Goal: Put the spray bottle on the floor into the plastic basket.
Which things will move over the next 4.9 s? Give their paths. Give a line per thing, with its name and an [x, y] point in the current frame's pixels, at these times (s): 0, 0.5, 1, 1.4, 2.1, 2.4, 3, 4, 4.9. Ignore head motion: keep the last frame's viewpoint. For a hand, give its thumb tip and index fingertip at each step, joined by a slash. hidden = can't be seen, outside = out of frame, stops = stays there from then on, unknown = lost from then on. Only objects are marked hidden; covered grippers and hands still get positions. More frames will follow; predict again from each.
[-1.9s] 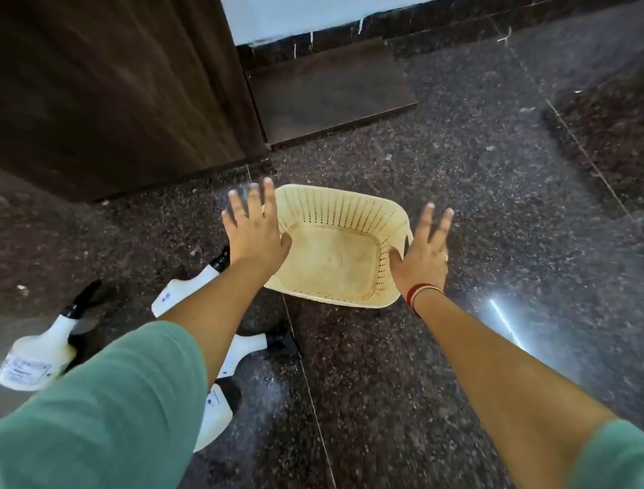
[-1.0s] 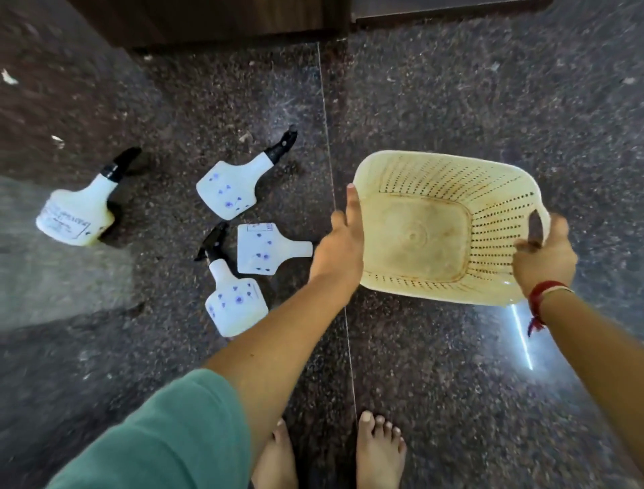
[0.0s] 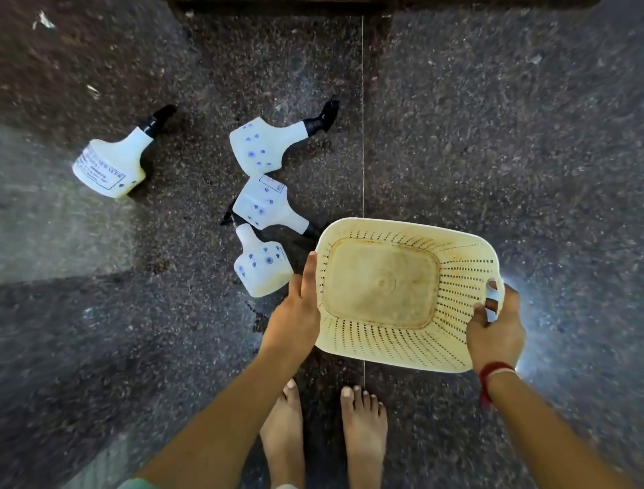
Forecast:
cream plastic basket: [404, 294] [385, 285] [381, 276] [373, 271] [367, 277] stops
white spray bottle with black trigger: [260, 262] [260, 262] [259, 270] [248, 288] [249, 248] [346, 258] [314, 305] [312, 295] [310, 289]
white spray bottle with black trigger: [268, 205] [268, 205] [268, 205] [268, 205] [268, 205] [268, 205] [268, 205] [268, 205] [231, 183]
left hand: [308, 304]/[306, 252] [275, 259]/[239, 225] [260, 241]/[239, 248] [247, 259]/[225, 257] [269, 227]/[232, 211] [368, 246]/[335, 230] [333, 315]/[302, 273] [302, 316]/[289, 305] [258, 200]/[246, 210]
right hand: [481, 310]/[494, 286] [463, 292]/[476, 270] [458, 282]/[473, 260] [452, 278]/[465, 261] [361, 217]/[367, 193] [396, 244]/[381, 185] [317, 267]/[324, 245] [302, 280]/[326, 245] [339, 182]/[350, 168]

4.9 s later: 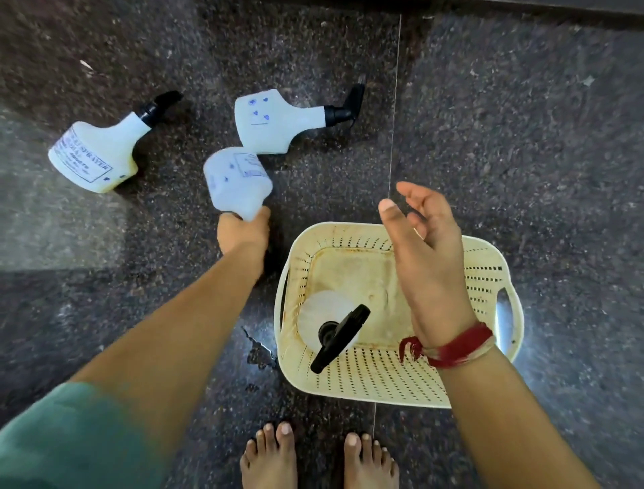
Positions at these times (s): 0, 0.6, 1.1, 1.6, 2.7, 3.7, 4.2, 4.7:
white spray bottle with black trigger: [238, 188] [279, 120] [447, 271] [363, 271] [371, 274] stops
white spray bottle with black trigger: [275, 121] [275, 121] [275, 121] [275, 121] [275, 121] [275, 121] [277, 119] [353, 187]
left hand: [267, 210]/[252, 220] [273, 413]/[275, 402] [405, 273]/[390, 284] [346, 342]/[339, 325] [341, 361]/[330, 340] [262, 194]/[234, 148] [269, 193]/[247, 133] [328, 178]/[285, 121]
right hand: [382, 200]/[393, 183] [289, 220]/[320, 156] [488, 318]/[472, 260] [379, 273]/[359, 263] [391, 270]/[367, 268] [328, 154]/[312, 98] [315, 147]/[320, 125] [337, 129]/[383, 136]

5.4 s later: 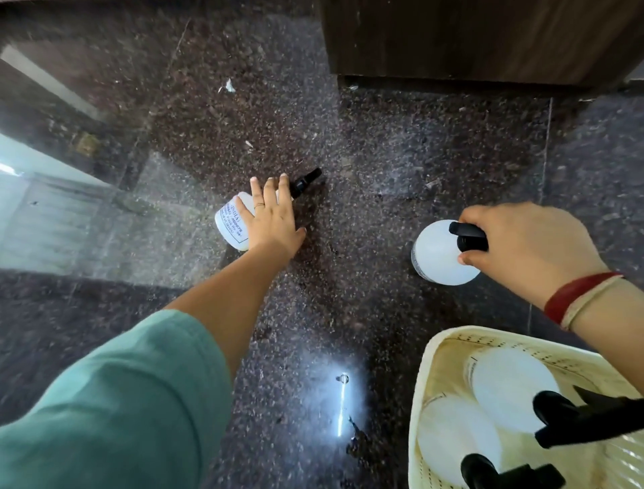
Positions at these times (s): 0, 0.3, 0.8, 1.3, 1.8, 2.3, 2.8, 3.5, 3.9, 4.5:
white spray bottle with black trigger: [449, 250] [446, 252] [456, 256] outside outside outside outside outside outside outside
white spray bottle with black trigger: [250, 216] [249, 220] [309, 205] hidden outside outside outside outside outside outside
left hand: [304, 226]/[278, 173] [275, 216]/[279, 194] [310, 186]/[288, 169] unknown
right hand: [455, 248]/[461, 229] [450, 247]/[453, 227] [459, 248]/[463, 230] outside outside outside outside outside outside outside

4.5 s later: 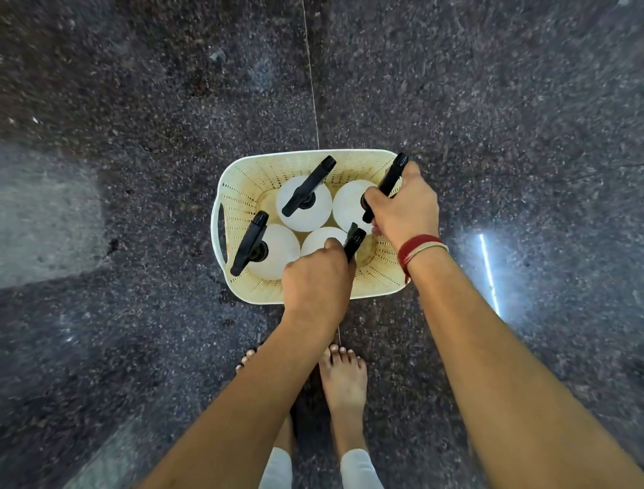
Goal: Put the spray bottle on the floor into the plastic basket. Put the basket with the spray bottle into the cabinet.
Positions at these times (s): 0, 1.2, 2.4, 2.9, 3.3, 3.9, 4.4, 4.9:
left hand: [350, 249]/[334, 260] [316, 183]/[282, 194] [313, 182]/[294, 175] [305, 183]/[290, 180] [275, 163]/[241, 147] [233, 225]/[240, 219] [236, 229]/[230, 222] [234, 249]/[238, 237]
right hand: [369, 190]/[383, 180] [359, 194]/[392, 178] [367, 175]/[397, 171] [369, 185]/[380, 180] [383, 182]/[440, 155] [398, 213]/[458, 193] [400, 226]/[399, 216] [398, 245]/[389, 229]

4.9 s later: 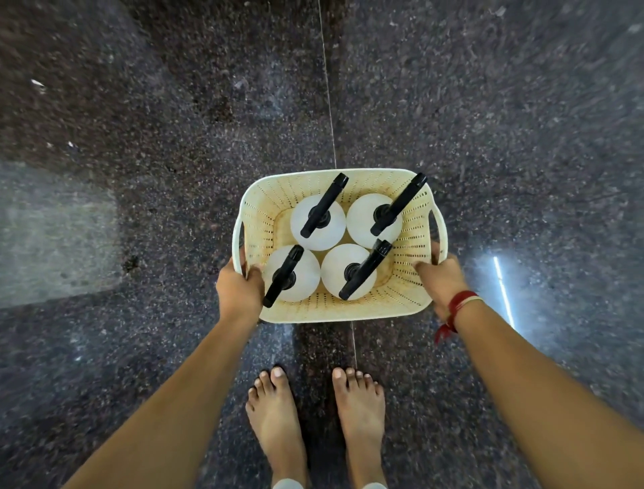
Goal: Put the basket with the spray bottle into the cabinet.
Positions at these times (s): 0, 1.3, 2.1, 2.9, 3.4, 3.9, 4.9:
cream plastic basket: [339, 246] hidden hidden hidden outside outside outside

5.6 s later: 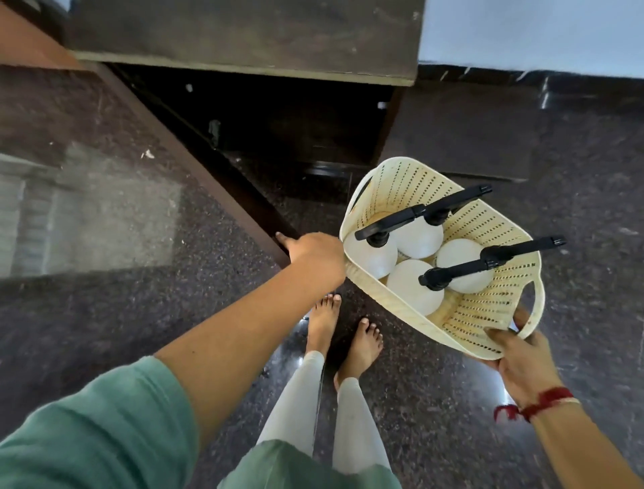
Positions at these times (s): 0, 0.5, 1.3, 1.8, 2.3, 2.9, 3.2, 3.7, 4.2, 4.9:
cream plastic basket: [440, 260] [373, 239] [304, 213] [293, 191] [280, 142] [283, 110] [286, 94] [289, 91] [272, 99] [272, 99]
dark wooden cabinet door: [196, 171] [191, 194] [105, 214] [146, 144] stops
left hand: [318, 271]/[320, 258] [208, 277]/[213, 233] [110, 271]/[86, 247] [184, 204]/[157, 194] [223, 155]/[228, 148] [230, 133]/[236, 129] [234, 115]/[239, 115] [240, 116]/[239, 113] [204, 179]/[182, 146] [84, 260]/outside
right hand: [484, 330]/[489, 300] [426, 296]/[426, 264] [359, 257]/[360, 231] [347, 231]/[346, 209] [334, 172]/[332, 156] [335, 132]/[333, 125] [338, 115]/[336, 110] [334, 107]/[359, 98] [248, 160]/[245, 109] [87, 221]/outside

